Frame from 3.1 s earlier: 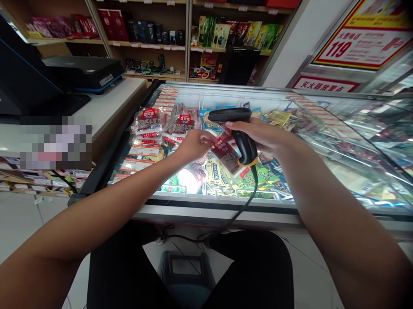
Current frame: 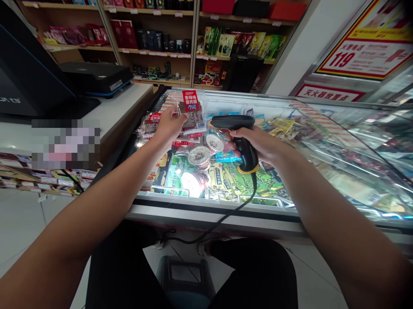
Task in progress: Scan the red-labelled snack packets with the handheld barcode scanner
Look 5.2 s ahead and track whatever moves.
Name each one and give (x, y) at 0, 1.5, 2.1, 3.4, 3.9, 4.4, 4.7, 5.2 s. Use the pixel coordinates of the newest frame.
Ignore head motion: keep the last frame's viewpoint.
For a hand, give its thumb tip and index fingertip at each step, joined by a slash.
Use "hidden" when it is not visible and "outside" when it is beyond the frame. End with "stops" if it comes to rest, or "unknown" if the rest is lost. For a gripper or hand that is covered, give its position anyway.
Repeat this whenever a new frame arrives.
black and yellow barcode scanner: (243, 138) (253, 133) (252, 128) (257, 134) (259, 124) (248, 128) (248, 131) (256, 132)
red-labelled snack packet: (191, 112) (182, 129) (182, 129) hidden hidden hidden hidden hidden
red-labelled snack packet: hidden (221, 141) (224, 127) (189, 129) (184, 128) hidden hidden hidden
red-labelled snack packet: hidden hidden hidden (239, 134) (230, 132) (208, 125) (208, 124) (184, 120)
left hand: (187, 116)/(189, 111) (221, 151)/(220, 153) (222, 144)/(218, 138) (182, 129)/(180, 127) (230, 152)/(223, 151) (206, 126)/(201, 131) (205, 126)/(201, 131) (180, 116)/(174, 102)
right hand: (228, 135)/(232, 137) (237, 134)/(236, 133) (240, 125)/(233, 127) (246, 130)/(249, 134) (250, 124)/(242, 121) (235, 132)/(235, 129) (237, 134)/(238, 132) (245, 129)/(248, 131)

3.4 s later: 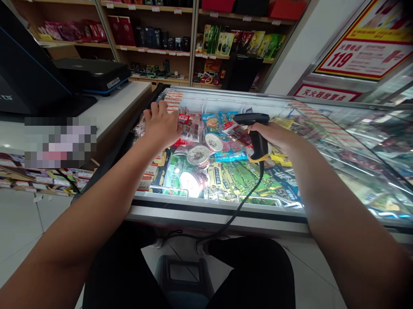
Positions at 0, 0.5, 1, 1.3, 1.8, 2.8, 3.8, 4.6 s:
black and yellow barcode scanner: (257, 133) (259, 123) (248, 128) (248, 130) (256, 132) (253, 129) (248, 136) (234, 127)
red-labelled snack packet: (239, 133) (230, 132) (207, 124) (207, 123) (183, 119) (183, 133) stops
red-labelled snack packet: hidden hidden hidden hidden hidden (226, 133) (196, 109) (185, 122)
left hand: (180, 128)/(179, 126) (230, 152)/(222, 150) (205, 126)/(200, 130) (205, 125)/(200, 130) (179, 115)/(173, 101) (219, 175)/(220, 155) (190, 116)/(182, 90) (175, 125)/(179, 122)
right hand: (246, 129)/(248, 134) (249, 123)/(242, 121) (235, 131)/(235, 128) (237, 133)/(238, 132) (245, 128)/(247, 130) (243, 126)/(234, 132) (233, 132)/(234, 136) (225, 139)/(229, 131)

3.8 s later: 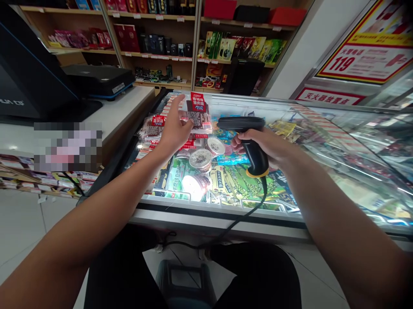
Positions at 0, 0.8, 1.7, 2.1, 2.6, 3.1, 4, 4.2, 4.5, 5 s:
black and yellow barcode scanner: (250, 142) (236, 132) (232, 146) (232, 146) (232, 146) (232, 146) (241, 133) (251, 125) (229, 128) (214, 122)
red-labelled snack packet: (199, 114) (187, 127) hidden hidden hidden (193, 125) (193, 125) (193, 125) (208, 131) (225, 138)
red-labelled snack packet: (156, 126) (156, 126) (156, 126) (156, 126) (156, 126) (169, 128) (184, 130) (196, 132) stops
left hand: (193, 121)/(185, 96) (178, 130)/(182, 126) (205, 118)/(189, 73) (207, 124)/(203, 89) (167, 93)/(178, 130) (185, 89)/(183, 123) (197, 132)/(175, 121) (208, 134)/(186, 116) (238, 134)/(234, 131) (220, 111)/(217, 126)
right hand: (235, 137)/(236, 141) (227, 144)/(231, 135) (237, 125)/(261, 84) (233, 125)/(248, 93) (307, 87)/(274, 132) (246, 114)/(241, 135) (236, 124)/(229, 135) (245, 115)/(242, 132) (238, 118)/(221, 120) (229, 140)/(241, 142)

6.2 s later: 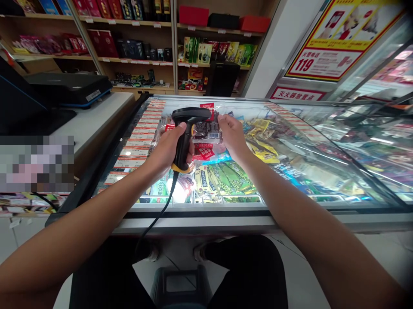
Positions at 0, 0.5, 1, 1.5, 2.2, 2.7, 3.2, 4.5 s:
black and yellow barcode scanner: (186, 134) (196, 144) (187, 138) (188, 139) (181, 134) (178, 135) (179, 133) (196, 145)
red-labelled snack packet: hidden hidden hidden hidden hidden hidden (199, 143) (219, 129)
red-labelled snack packet: (204, 150) (204, 150) (204, 150) (204, 150) (208, 136) (209, 133) (247, 136) hidden
red-labelled snack packet: (208, 125) (215, 122) (240, 127) hidden hidden hidden hidden hidden
left hand: (188, 120)/(194, 141) (200, 133)/(198, 159) (193, 125)/(191, 143) (195, 126)/(193, 144) (182, 117)/(188, 135) (178, 118)/(186, 134) (179, 118)/(186, 132) (201, 132)/(203, 152)
right hand: (217, 113)/(221, 128) (227, 110)/(232, 126) (249, 120)/(253, 128) (208, 134)/(217, 142) (220, 125)/(220, 126) (224, 123)/(222, 123) (259, 126)/(262, 125) (231, 119)/(232, 121)

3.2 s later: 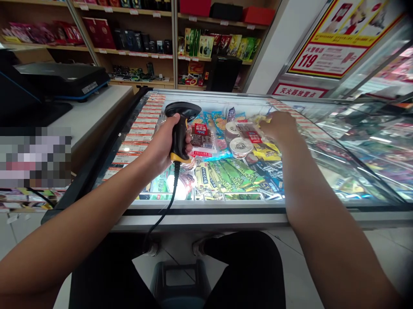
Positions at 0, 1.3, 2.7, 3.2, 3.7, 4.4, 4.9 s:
black and yellow barcode scanner: (181, 128) (199, 141) (189, 135) (190, 136) (199, 143) (194, 138) (189, 135)
red-labelled snack packet: hidden hidden (204, 140) (211, 135) (218, 129) (233, 114) (249, 128)
red-labelled snack packet: (201, 139) (222, 124) hidden hidden hidden hidden hidden
left hand: (180, 111)/(187, 127) (204, 126)/(205, 148) (192, 119)/(195, 136) (194, 124)/(196, 140) (206, 129)/(203, 148) (200, 124)/(198, 144) (194, 122)/(194, 140)
right hand: (262, 122)/(264, 121) (234, 115)/(235, 117) (221, 128)/(222, 135) unknown

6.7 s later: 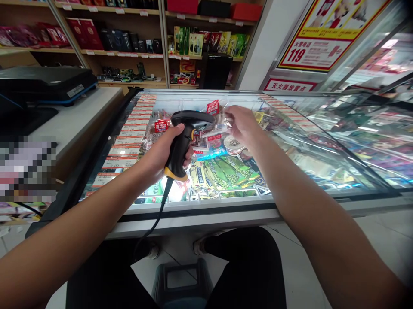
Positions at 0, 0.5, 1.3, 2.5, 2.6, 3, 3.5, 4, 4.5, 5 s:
black and yellow barcode scanner: (184, 138) (180, 136) (187, 143) (184, 139) (182, 139) (183, 140) (183, 139) (190, 146) stops
red-labelled snack packet: (214, 121) (262, 124) hidden hidden hidden hidden hidden hidden hidden hidden
red-labelled snack packet: (215, 144) (215, 144) (197, 145) (242, 125) (245, 123) (245, 123) (245, 123) hidden hidden hidden
red-labelled snack packet: hidden hidden hidden (195, 141) (195, 141) (195, 141) (198, 141) (208, 124) (211, 124) (212, 121)
left hand: (186, 123)/(191, 142) (183, 121)/(189, 138) (189, 128)/(195, 142) (186, 125)/(194, 141) (183, 124)/(189, 140) (187, 125)/(190, 143) (186, 124)/(189, 140) (196, 132)/(191, 155) stops
right hand: (224, 110)/(229, 112) (261, 114)/(260, 113) (203, 136)/(212, 133) unknown

